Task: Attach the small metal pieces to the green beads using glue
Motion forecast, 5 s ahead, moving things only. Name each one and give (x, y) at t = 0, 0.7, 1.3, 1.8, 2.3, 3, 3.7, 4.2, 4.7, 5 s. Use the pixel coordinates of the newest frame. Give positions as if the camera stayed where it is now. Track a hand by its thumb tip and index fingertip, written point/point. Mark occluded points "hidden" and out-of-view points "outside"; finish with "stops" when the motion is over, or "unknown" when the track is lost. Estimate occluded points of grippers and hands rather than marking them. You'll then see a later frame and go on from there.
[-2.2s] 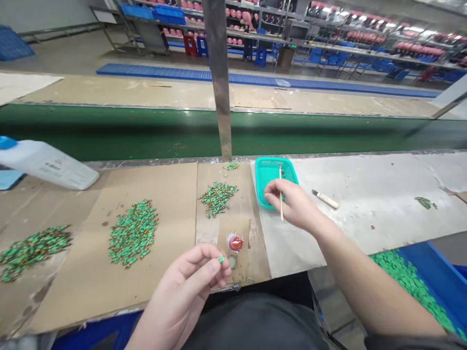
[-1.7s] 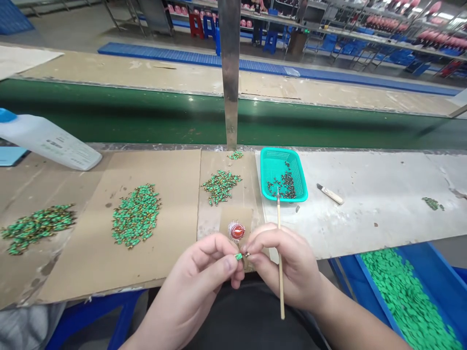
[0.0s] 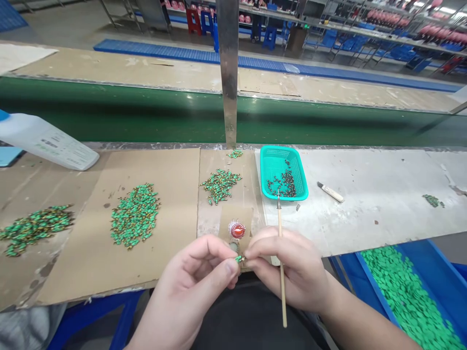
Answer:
thin wooden glue applicator stick: (282, 262) (277, 261) (288, 272) (287, 270) (282, 271) (274, 275) (318, 244) (301, 225) (274, 214) (271, 214)
green bead: (239, 259) (240, 258) (245, 266) (246, 267) (246, 266) (241, 268) hidden hidden hidden hidden
green bead: hidden hidden hidden hidden hidden hidden hidden hidden (182, 213) (212, 237)
tiny bronze metal piece: (243, 259) (243, 259) (247, 266) (248, 267) (248, 266) (242, 268) hidden hidden hidden hidden
left hand: (240, 256)/(233, 270) (245, 257)/(235, 271) (232, 268)/(240, 276) (226, 274)/(247, 278) (230, 270)/(246, 277) (228, 270)/(237, 283) (166, 183)/(161, 175) (152, 187)/(148, 180) (186, 214)/(179, 217) (215, 239)/(209, 245)
right hand: (248, 258)/(246, 264) (248, 261)/(240, 271) (247, 270)/(248, 271) (247, 271)/(248, 274) (246, 269)/(248, 275) (244, 265)/(242, 273) (302, 225)/(279, 229) (278, 217)/(268, 217) (260, 215)/(261, 223) (256, 215)/(260, 223)

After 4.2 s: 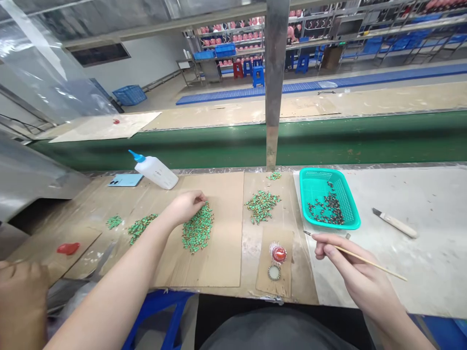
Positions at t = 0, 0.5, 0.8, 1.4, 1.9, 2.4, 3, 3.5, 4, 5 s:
thin wooden glue applicator stick: (354, 256) (319, 238) (315, 238) (330, 250) (336, 260) (341, 265) (345, 269) (345, 267) (343, 264) (314, 197)
green bead: hidden (233, 226) (258, 252) (271, 266) (275, 275) (276, 277) (274, 279) (273, 280) (272, 279) (257, 264)
left hand: (209, 201)/(207, 195) (237, 227)/(231, 229) (262, 254)/(255, 259) (272, 263)/(270, 275) (275, 272)/(274, 282) (277, 274)/(273, 285) (277, 273)/(274, 285) (276, 274)/(272, 286) (275, 274)/(272, 284) (257, 257)/(252, 268)
right hand: (324, 242)/(312, 241) (304, 237)/(304, 245) (299, 236)/(303, 246) (314, 251)/(316, 257) (312, 263)/(314, 265) (306, 273)/(310, 275) (297, 281)/(307, 279) (298, 277)/(307, 278) (303, 278)/(316, 277) (304, 203)/(305, 198)

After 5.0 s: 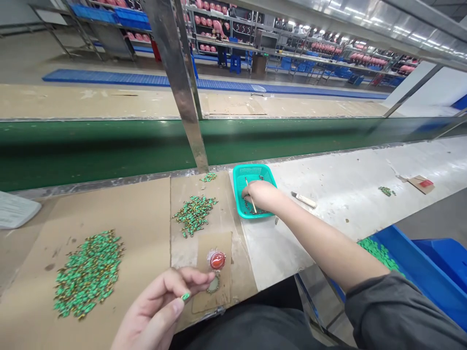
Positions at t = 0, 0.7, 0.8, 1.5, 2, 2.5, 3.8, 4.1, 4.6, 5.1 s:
thin wooden glue applicator stick: (251, 195) (268, 243) (261, 282) (252, 297) (251, 300) (253, 292) (263, 307) (262, 307) (263, 294) (262, 291)
green bead: (185, 297) (195, 304) (198, 306) (201, 305) (204, 310) (205, 303) (220, 325) (218, 322) (213, 299) (212, 297)
tiny bronze metal piece: hidden (232, 248) (218, 286) (207, 303) (208, 308) (209, 299) hidden hidden (216, 295) (215, 293)
left hand: (184, 289)/(180, 304) (194, 298)/(193, 313) (199, 300)/(196, 315) (203, 299)/(201, 318) (208, 303)/(199, 327) (205, 297)/(202, 323) outside/(204, 336) (190, 339)/(211, 328) (200, 307)/(210, 318) (201, 303)/(209, 318)
right hand: (242, 203)/(244, 198) (237, 239)/(237, 246) (228, 284)/(227, 298) (215, 298)/(212, 319) (217, 304)/(211, 326) (217, 297)/(211, 314) (221, 330)/(209, 335) (223, 327)/(212, 335) (215, 296)/(217, 308) (216, 293)/(217, 306)

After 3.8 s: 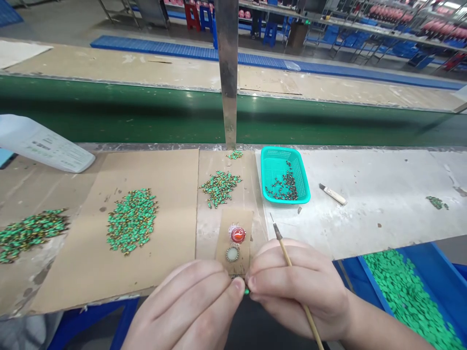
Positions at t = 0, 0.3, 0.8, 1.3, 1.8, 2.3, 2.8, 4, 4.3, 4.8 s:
thin wooden glue applicator stick: (298, 288) (297, 287) (291, 274) (289, 271) (276, 260) (276, 263) (277, 259) (289, 264) stops
green bead: (247, 291) (246, 288) (240, 266) (239, 264) (235, 259) (231, 257) (230, 254) (194, 208) (194, 208) hidden
tiny bronze metal piece: hidden hidden (243, 263) (242, 261) (237, 255) (231, 252) (229, 249) hidden hidden hidden
left hand: (219, 306)/(229, 295) (215, 294)/(236, 291) (226, 270)/(236, 282) (227, 266)/(235, 282) (232, 261)/(231, 280) (239, 259)/(226, 281) (240, 256)/(223, 279) (197, 216)/(194, 227) (198, 215)/(195, 227) (213, 198)/(207, 197)
right hand: (253, 296)/(243, 298) (255, 295)/(245, 298) (242, 264)/(244, 275) (242, 262)/(243, 274) (240, 255)/(240, 266) (239, 252)/(230, 259) (243, 248)/(233, 252) (255, 246)/(247, 253) stops

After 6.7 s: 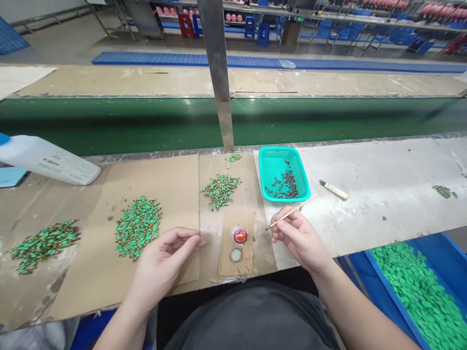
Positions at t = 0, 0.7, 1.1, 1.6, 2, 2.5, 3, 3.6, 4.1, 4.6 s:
thin wooden glue applicator stick: (283, 217) (270, 269) (266, 263) (274, 281) (261, 295) (259, 293) (256, 312) (259, 303) stops
small knife with a pale handle: (334, 190) (334, 190) (334, 190) (345, 192) (296, 264) (287, 266) (287, 267) (280, 268) (280, 264) (277, 269)
left hand: (200, 232)/(198, 237) (262, 246)/(266, 250) (280, 257)/(271, 255) (281, 279)/(272, 298) (273, 275)/(266, 292) (276, 271)/(270, 285) (274, 276)/(269, 287) stops
right hand: (276, 220)/(278, 222) (264, 255)/(252, 246) (300, 243)/(291, 231) (341, 191)/(336, 190) (295, 266)/(290, 272) (282, 263)/(281, 271) (283, 263)/(281, 270) (277, 265)/(278, 275) (278, 263)/(279, 277) (274, 263)/(277, 279)

